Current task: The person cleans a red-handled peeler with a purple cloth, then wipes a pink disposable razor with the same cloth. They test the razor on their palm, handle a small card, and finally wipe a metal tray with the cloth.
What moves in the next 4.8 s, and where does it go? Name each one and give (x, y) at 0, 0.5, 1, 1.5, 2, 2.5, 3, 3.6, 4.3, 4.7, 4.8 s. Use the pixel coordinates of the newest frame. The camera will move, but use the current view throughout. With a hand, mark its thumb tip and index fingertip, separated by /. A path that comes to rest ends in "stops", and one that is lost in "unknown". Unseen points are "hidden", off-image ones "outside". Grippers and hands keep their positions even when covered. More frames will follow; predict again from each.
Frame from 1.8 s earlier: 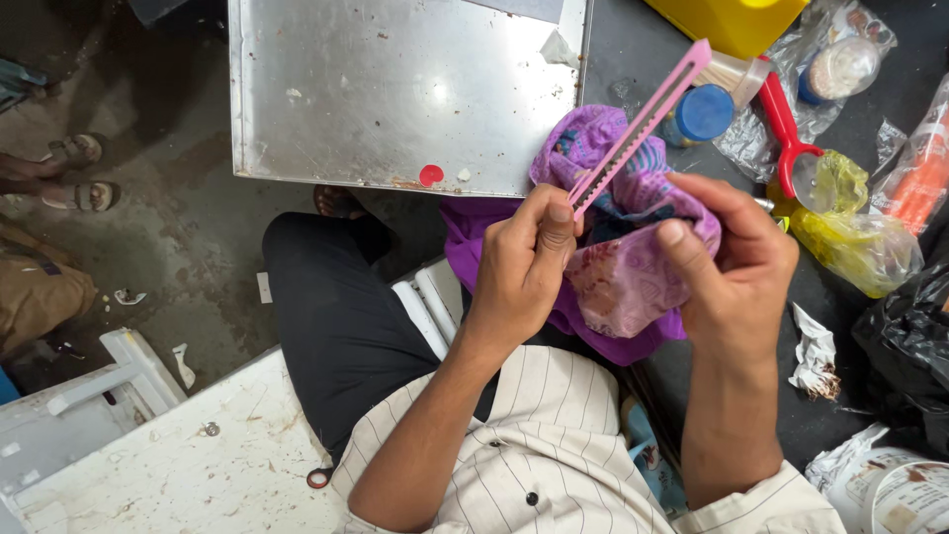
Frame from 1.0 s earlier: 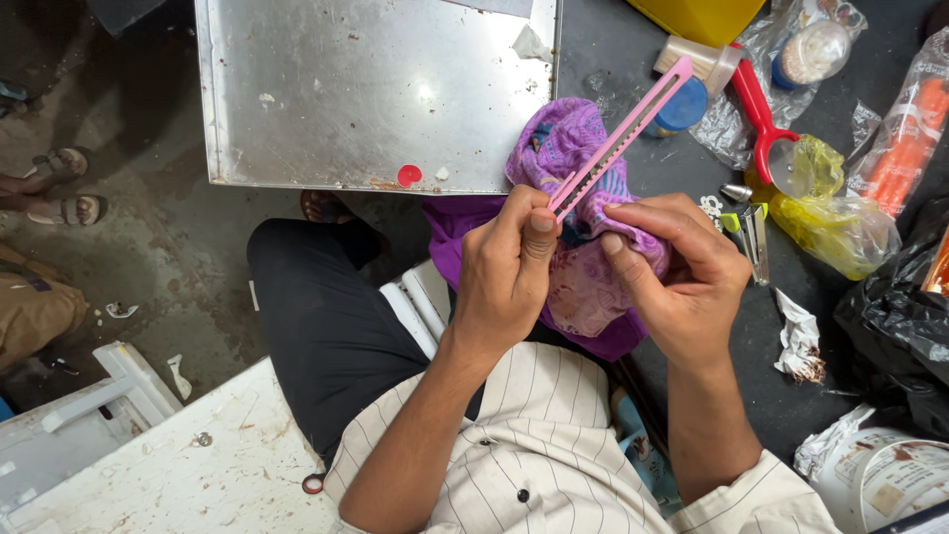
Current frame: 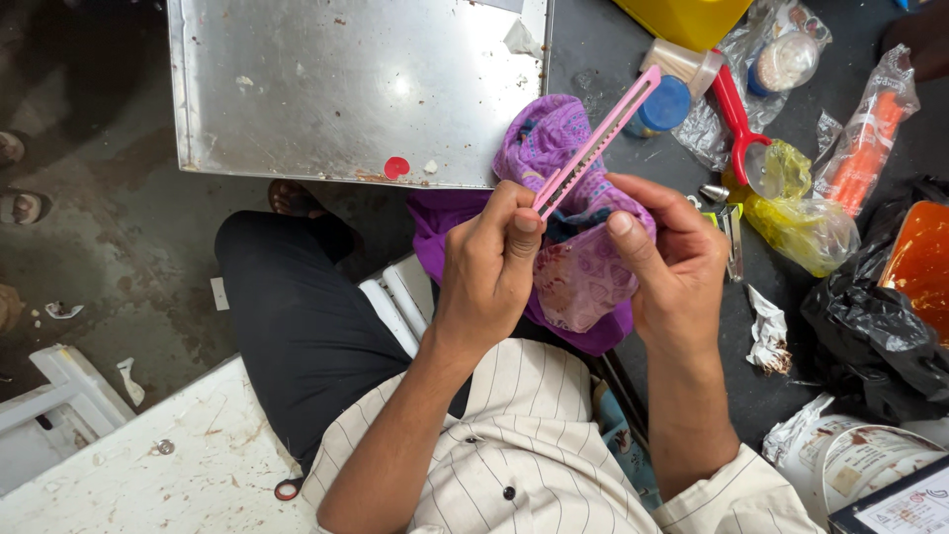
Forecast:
pink utility knife: (596, 144) (608, 151) (559, 173) (514, 186) (531, 218) (516, 216) (495, 202) (508, 203) (516, 206) (520, 216) (519, 218)
purple patterned cloth: (571, 234) (568, 228) (563, 242) (557, 223) (557, 211) (553, 203) (562, 222) (563, 206) (558, 225) stops
left hand: (535, 209)/(537, 219) (518, 152)/(516, 166) (545, 103)/(564, 159) (484, 90)/(490, 158) (490, 78)/(501, 167) (461, 84)/(477, 167) (436, 81)/(462, 166) (466, 117)/(490, 174) (453, 109)/(487, 181) (445, 110)/(484, 180) (443, 109)/(483, 177)
right hand: (613, 221)/(618, 178) (584, 229)/(574, 220) (599, 227)/(584, 231) (555, 268)/(568, 226) (563, 260)/(566, 238) (542, 263)/(543, 242) (573, 257)/(587, 233) (549, 262)/(553, 262) (596, 254)/(576, 241) (566, 258)/(560, 241) (563, 261)/(557, 243)

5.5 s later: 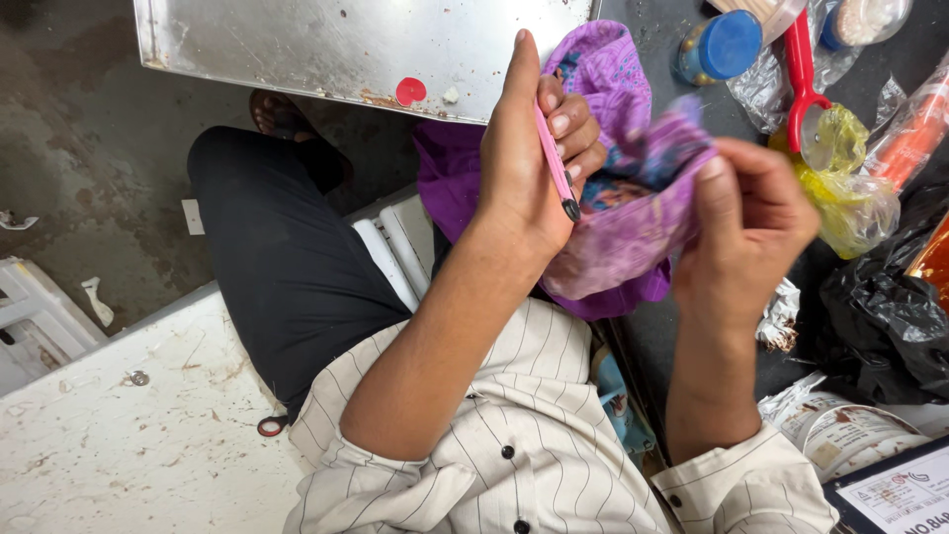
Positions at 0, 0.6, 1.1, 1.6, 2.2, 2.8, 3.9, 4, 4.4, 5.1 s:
pink utility knife: (549, 145) (533, 146) (539, 144) (467, 117) (515, 149) (614, 167) (552, 220) (553, 218) (540, 228) (498, 207)
purple patterned cloth: (615, 185) (619, 179) (630, 178) (718, 191) (741, 200) stops
left hand: (516, 41)/(545, 105) (499, 32)/(534, 101) (499, 11)/(521, 97) outside/(442, 48) (435, 59)/(550, 132) (573, 224)/(652, 226) (532, 180)/(564, 146) (530, 178)/(562, 145) (511, 164)/(552, 132) (440, 141)/(490, 112)
right hand: (716, 153)/(716, 140) (782, 142)/(804, 119) (750, 155)/(747, 161) outside (535, 221)/(501, 190) (583, 209)/(560, 187) (574, 216)/(546, 249) (572, 212)/(543, 248) (581, 212)/(515, 242) (582, 226)/(483, 247)

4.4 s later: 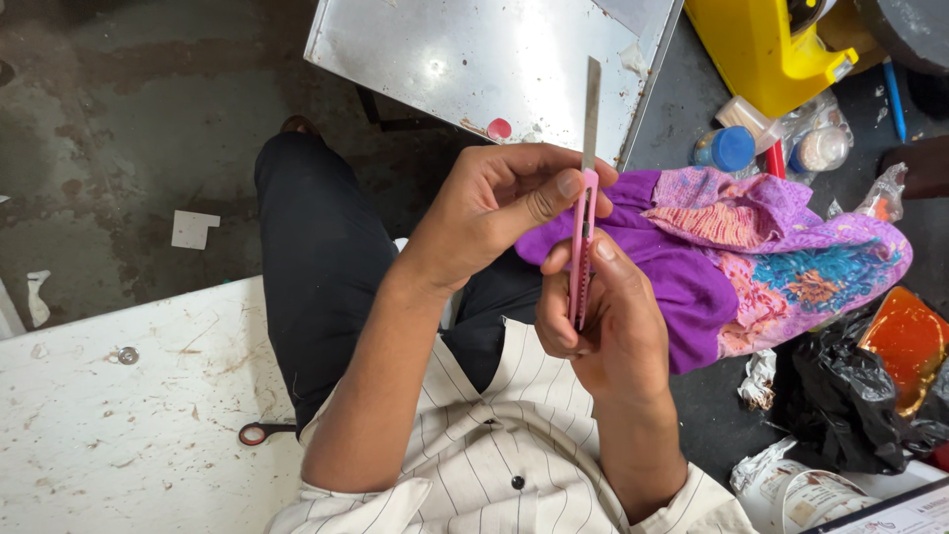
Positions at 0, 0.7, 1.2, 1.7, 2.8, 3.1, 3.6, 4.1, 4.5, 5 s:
pink utility knife: (583, 246) (546, 227) (542, 238) (559, 275) (541, 281) (536, 290) (536, 285) (544, 280) (546, 280) (493, 276)
left hand: (582, 183)/(608, 172) (529, 156)/(558, 151) (533, 171)/(560, 162) (566, 230)/(585, 215) (522, 145)/(524, 153) (448, 95)/(464, 118) (457, 165)/(429, 95) (452, 154)/(535, 147) (444, 160)/(524, 133) (288, 109)/(444, 52)
right hand: (613, 243)/(553, 260) (606, 259)/(520, 263) (559, 290)/(525, 293) (584, 270)/(544, 261) (544, 277)/(519, 284) (540, 282)/(514, 292) (541, 272)/(513, 283) (546, 271)/(518, 277) (547, 272)/(519, 278) (506, 287)/(485, 299)

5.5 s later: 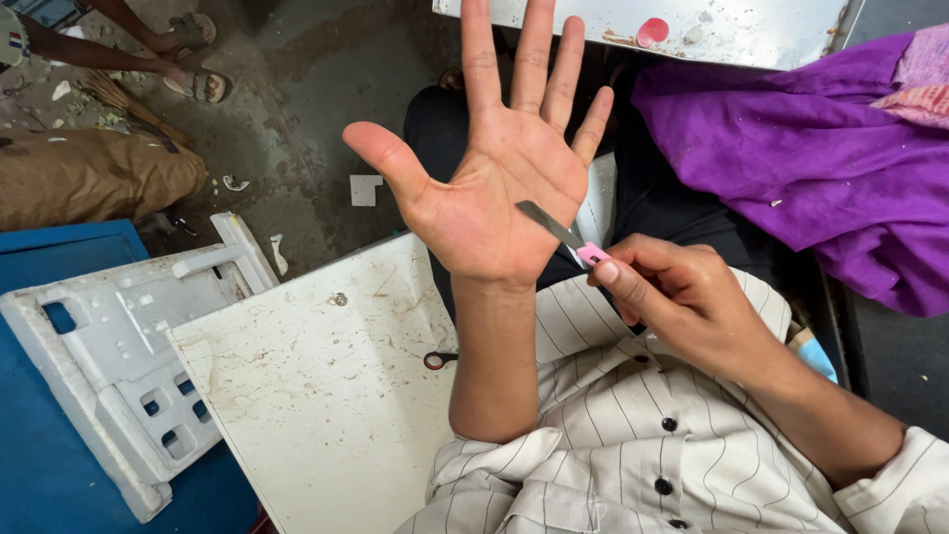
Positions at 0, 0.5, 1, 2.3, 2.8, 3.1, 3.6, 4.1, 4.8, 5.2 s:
pink utility knife: (596, 263) (602, 251) (598, 256) (609, 255) (611, 249) (623, 229) (614, 239) (598, 261) (632, 224) (661, 244)
left hand: (344, 148)/outside (338, 153)/outside (339, 157)/(460, 3) (337, 146)/(465, 5) (337, 147)/(464, 9) (338, 151)/(464, 12) (336, 152)/(463, 12) (337, 157)/(459, 14) (631, 192)/(637, 145) (647, 223)/(640, 136)
right hand: (608, 271)/(596, 283) (613, 264)/(600, 278) (612, 266)/(604, 290) (616, 277)/(608, 292) (616, 273)/(606, 279) (617, 263)/(618, 290) (609, 270)/(608, 290) (611, 284)/(599, 294) (646, 238)/(625, 264) (674, 217)/(639, 251)

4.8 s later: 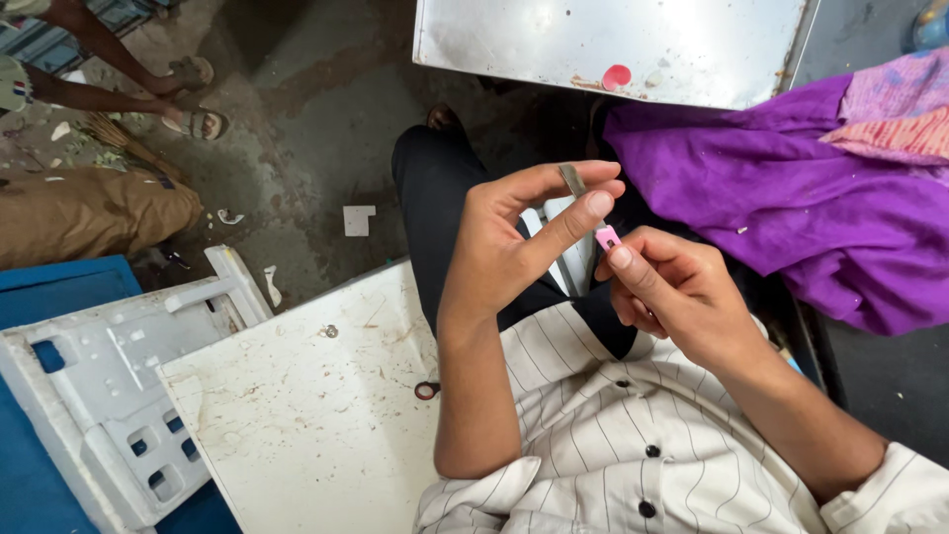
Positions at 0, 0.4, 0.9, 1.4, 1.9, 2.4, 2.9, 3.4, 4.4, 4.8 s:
pink utility knife: (609, 242) (639, 261) (689, 190) (565, 194) (683, 209) (747, 247) (663, 254) (640, 223) (643, 218) (616, 230)
purple patterned cloth: (823, 178) (823, 178) (823, 178) (823, 178) (880, 186) (916, 173) (947, 151) (936, 177) stops
left hand: (605, 212)/(609, 168) (618, 240)/(611, 159) (681, 259)/(664, 217) (558, 251)/(555, 216) (667, 264)/(666, 228) (717, 285)/(718, 255) (646, 295)/(642, 267) (634, 269)/(631, 231) (647, 271)/(643, 243) (607, 246)/(609, 234)
right hand: (625, 255)/(607, 281) (650, 235)/(619, 268) (717, 166)/(669, 155) (674, 248)/(720, 173) (819, 179)/(838, 171) (846, 174)/(887, 186) outside (819, 151)/(812, 110) (653, 220)/(655, 183) (655, 223)/(642, 210)

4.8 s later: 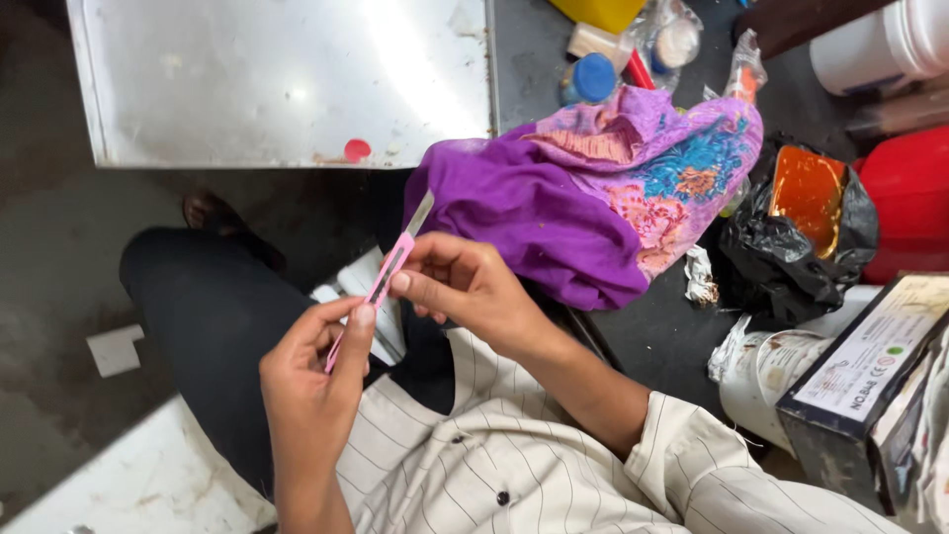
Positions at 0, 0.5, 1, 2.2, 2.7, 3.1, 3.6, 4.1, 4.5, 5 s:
pink utility knife: (374, 297) (390, 288) (395, 290) (400, 277) (386, 282) (396, 269) (430, 232) (576, 168) (621, 137) (671, 60)
left hand: (369, 314)/(371, 301) (390, 301)/(383, 305) (398, 301)/(382, 305) (334, 303)/(366, 370) (332, 311)/(363, 364) (334, 299)/(382, 342) (396, 275)/(419, 268) (288, 215)/(331, 218) (288, 224)/(346, 227) (282, 240)/(343, 238)
right hand: (403, 280)/(391, 271) (425, 259)/(412, 266) (419, 258)/(409, 255) (430, 248)/(420, 252) (413, 266)/(403, 268) (394, 307)/(382, 291) (419, 279)/(406, 253) (547, 188)/(542, 153) (618, 147)/(616, 124) (702, 77)/(695, 76)

